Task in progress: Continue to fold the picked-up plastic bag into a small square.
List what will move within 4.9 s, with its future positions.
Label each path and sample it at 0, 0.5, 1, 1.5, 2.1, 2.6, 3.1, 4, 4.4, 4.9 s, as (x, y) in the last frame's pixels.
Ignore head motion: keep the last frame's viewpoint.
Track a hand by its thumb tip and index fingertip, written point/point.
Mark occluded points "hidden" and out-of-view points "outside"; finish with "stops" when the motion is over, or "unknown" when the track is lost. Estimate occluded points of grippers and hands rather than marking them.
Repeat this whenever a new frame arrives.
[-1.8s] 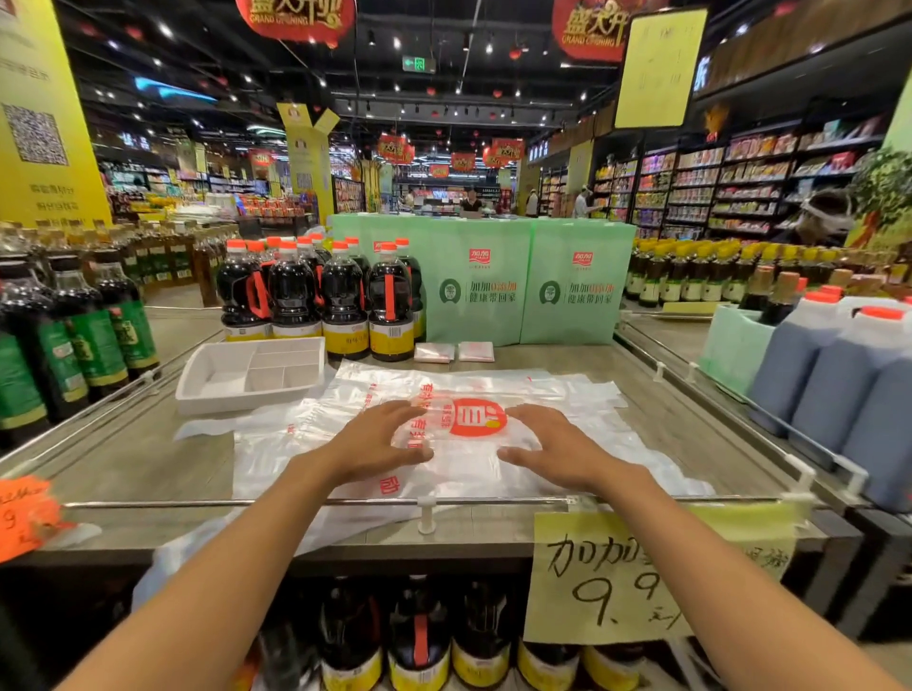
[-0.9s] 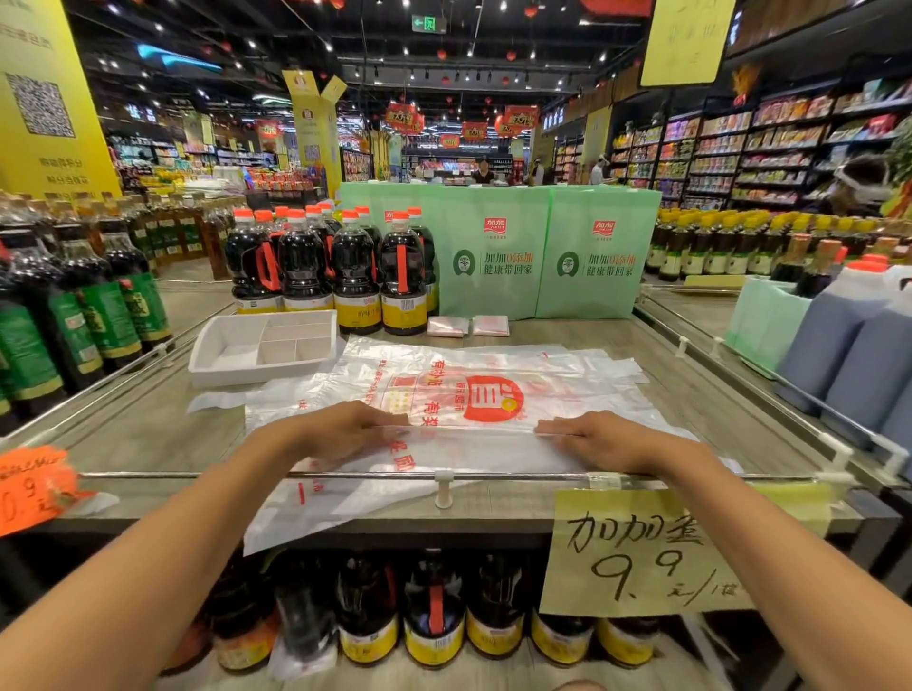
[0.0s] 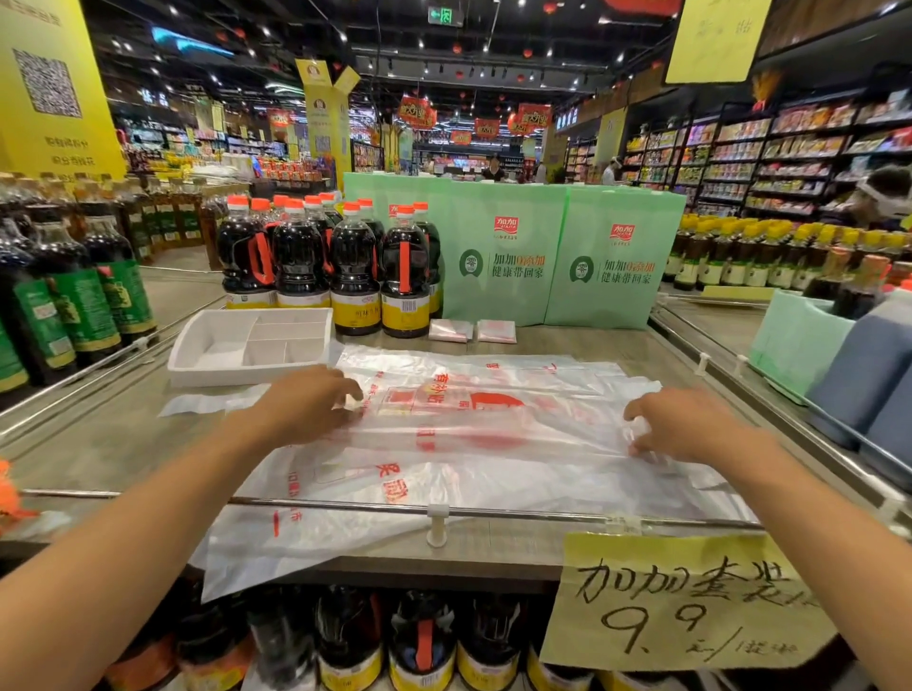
left hand: (356, 409)/(363, 394) (448, 434)/(456, 406) (434, 448)/(441, 411) (431, 448)/(435, 412) (393, 411)/(414, 404) (411, 394)/(422, 371) (440, 426)/(454, 394) (434, 438)/(443, 397) (427, 440)/(438, 396) (426, 415)/(433, 404)
right hand: (627, 447)/(622, 415) (520, 442)/(512, 407) (530, 458)/(524, 420) (543, 459)/(533, 422) (588, 419)/(567, 406) (575, 416)/(569, 396) (502, 430)/(500, 401) (522, 432)/(530, 405) (538, 442)/(545, 407) (553, 430)/(541, 397)

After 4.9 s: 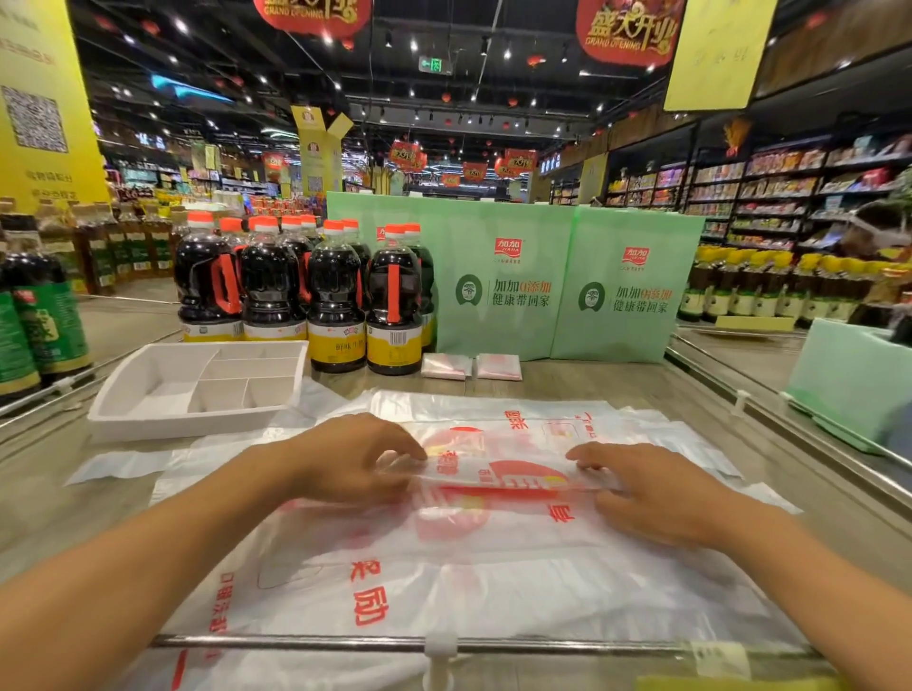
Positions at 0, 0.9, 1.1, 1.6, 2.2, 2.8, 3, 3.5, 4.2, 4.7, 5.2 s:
translucent white plastic bag with red print: (493, 469) (495, 457) (485, 449) (483, 460) (490, 461) (495, 456) (479, 454) (461, 449) (459, 450) (459, 449) (448, 451)
left hand: (420, 477)/(429, 461) (438, 445)/(443, 430) (434, 434)/(434, 423) (444, 470)/(460, 437) (422, 472)/(425, 432) (488, 470)/(479, 436) (551, 485)/(550, 445) (544, 483)/(539, 445) (520, 459)/(532, 436) (526, 466)/(534, 436) (525, 468)/(524, 429)
right hand: (584, 494)/(564, 449) (561, 455)/(551, 429) (535, 447)/(531, 423) (523, 471)/(513, 437) (594, 479)/(590, 444) (620, 482)/(620, 446) (618, 483)/(618, 446) (646, 477)/(633, 442) (692, 470)/(668, 451) (630, 423)/(625, 426) (588, 454)/(593, 438)

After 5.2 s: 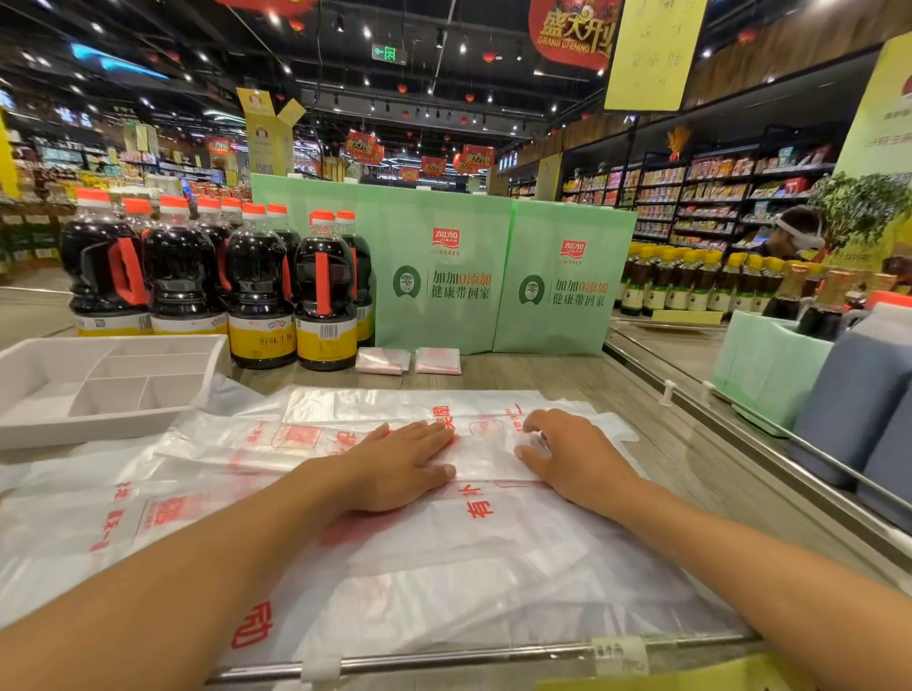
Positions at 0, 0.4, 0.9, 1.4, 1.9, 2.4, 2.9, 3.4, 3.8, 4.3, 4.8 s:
translucent white plastic bag with red print: (373, 450) (378, 450) (379, 451) (383, 454) (376, 451) (379, 451) (374, 444) (381, 446) (382, 441) (415, 327) (483, 411)
left hand: (452, 464)/(454, 424) (485, 473)/(505, 439) (483, 480)/(503, 451) (480, 478)/(499, 449) (482, 479)/(499, 450) (472, 476)/(490, 448) (463, 471)/(475, 441) (456, 467)/(464, 442) (443, 450)/(458, 439) (352, 315)/(405, 308) (441, 344)/(499, 326)
right hand: (518, 448)/(524, 431) (510, 452)/(518, 444) (552, 467)/(546, 434) (545, 465)/(563, 457) (539, 447)/(557, 439) (545, 455)/(547, 433) (544, 468)/(540, 448) (535, 470)/(523, 449) (543, 447)/(534, 443) (541, 318)/(535, 298) (503, 506)/(481, 485)

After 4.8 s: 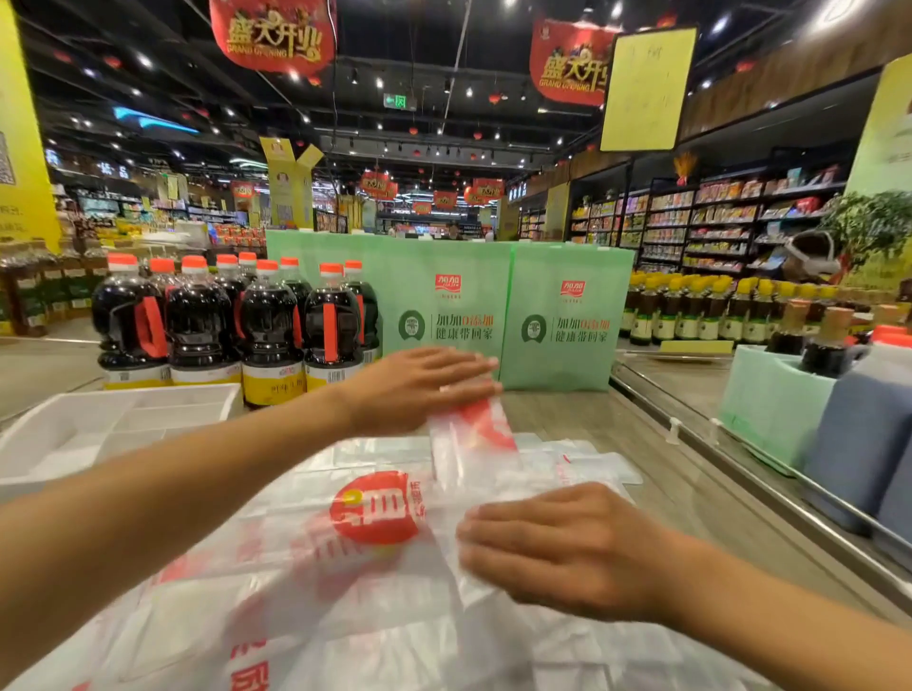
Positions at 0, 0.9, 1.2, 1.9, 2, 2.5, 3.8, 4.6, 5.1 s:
translucent white plastic bag with red print: (477, 463) (460, 506) (462, 519) (466, 528) (467, 525) (462, 531) (450, 490) (452, 502) (449, 498)
left hand: (439, 392)/(494, 375) (431, 488)/(458, 461) (408, 562)/(439, 515) (449, 650)/(458, 569) (447, 647)/(453, 569) (448, 590)/(449, 557) (431, 539)/(435, 522) (439, 563)/(437, 518) (431, 550)/(425, 513)
right hand: (492, 565)/(471, 543) (489, 634)/(441, 593) (530, 669)/(480, 577) (514, 629)/(492, 577) (511, 627)/(489, 568) (506, 586)/(492, 562) (482, 534)/(468, 501) (487, 558)/(474, 500) (493, 521)/(480, 514)

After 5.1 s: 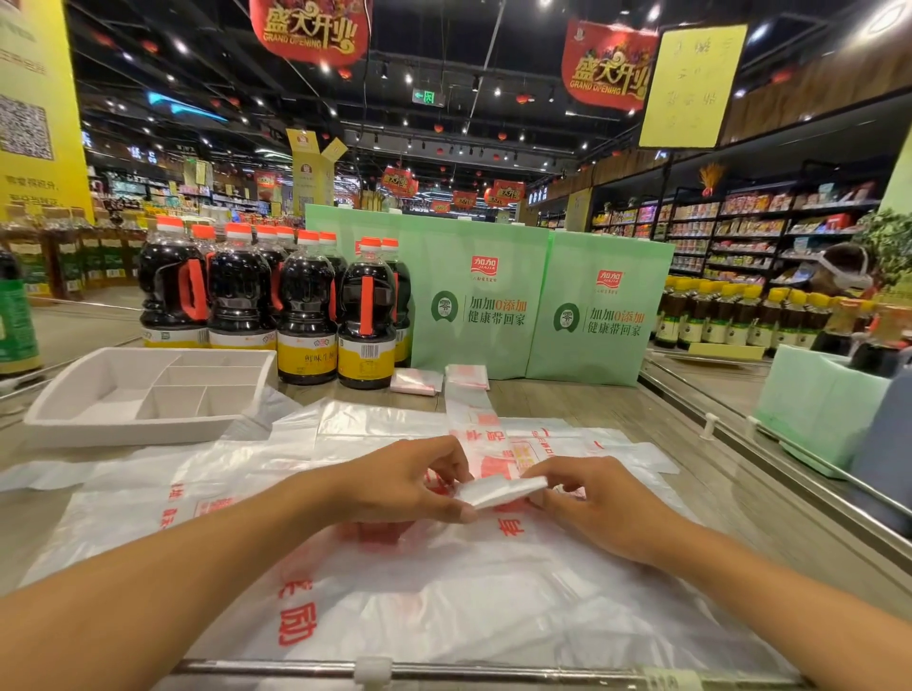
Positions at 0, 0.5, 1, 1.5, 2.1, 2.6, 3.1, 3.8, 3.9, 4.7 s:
left hand: (474, 514)/(466, 480) (471, 452)/(469, 469) (474, 483)/(479, 444) (476, 504)/(488, 456) (471, 513)/(477, 466) (472, 518)/(476, 470) (472, 522)/(480, 474) (479, 474)/(475, 477) (481, 484)/(470, 485) (469, 488)/(473, 467)
right hand: (533, 494)/(520, 487) (527, 481)/(520, 453) (516, 495)/(509, 464) (522, 509)/(515, 470) (525, 518)/(517, 470) (528, 525)/(515, 483) (529, 524)/(517, 470) (542, 481)/(526, 467) (542, 479)/(525, 465) (514, 502)/(503, 466)

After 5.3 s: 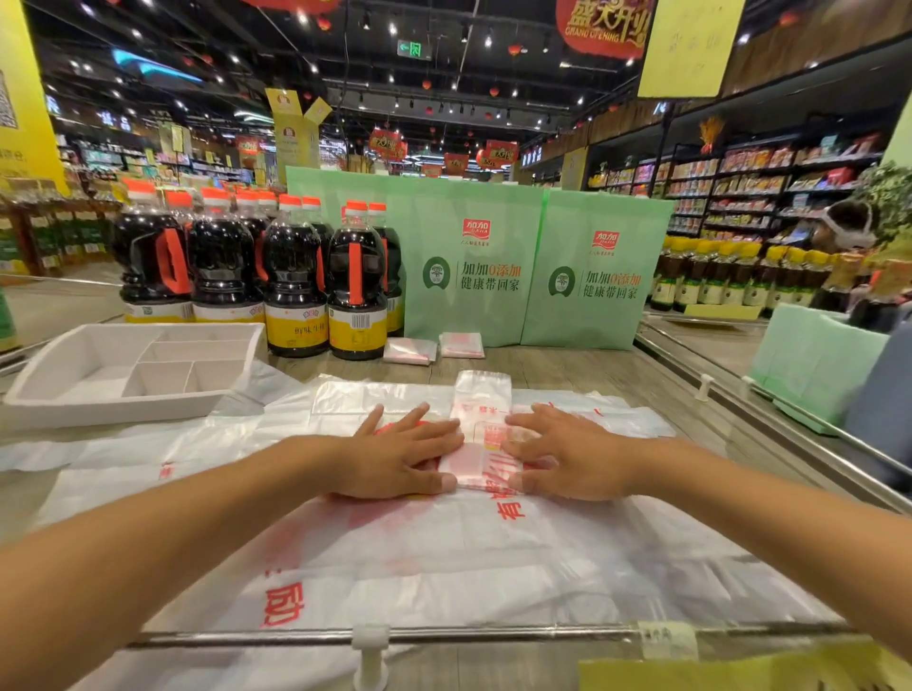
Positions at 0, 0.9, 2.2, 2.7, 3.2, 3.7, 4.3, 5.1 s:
left hand: (455, 481)/(464, 433) (458, 434)/(437, 458) (453, 459)/(457, 423) (455, 465)/(461, 424) (455, 466)/(461, 427) (453, 413)/(427, 438) (454, 432)/(462, 392) (448, 454)/(455, 418)
right hand: (506, 477)/(499, 447) (511, 447)/(502, 427) (504, 467)/(494, 428) (505, 474)/(493, 427) (504, 470)/(493, 418) (512, 426)/(494, 394) (495, 443)/(488, 406) (495, 461)/(489, 422)

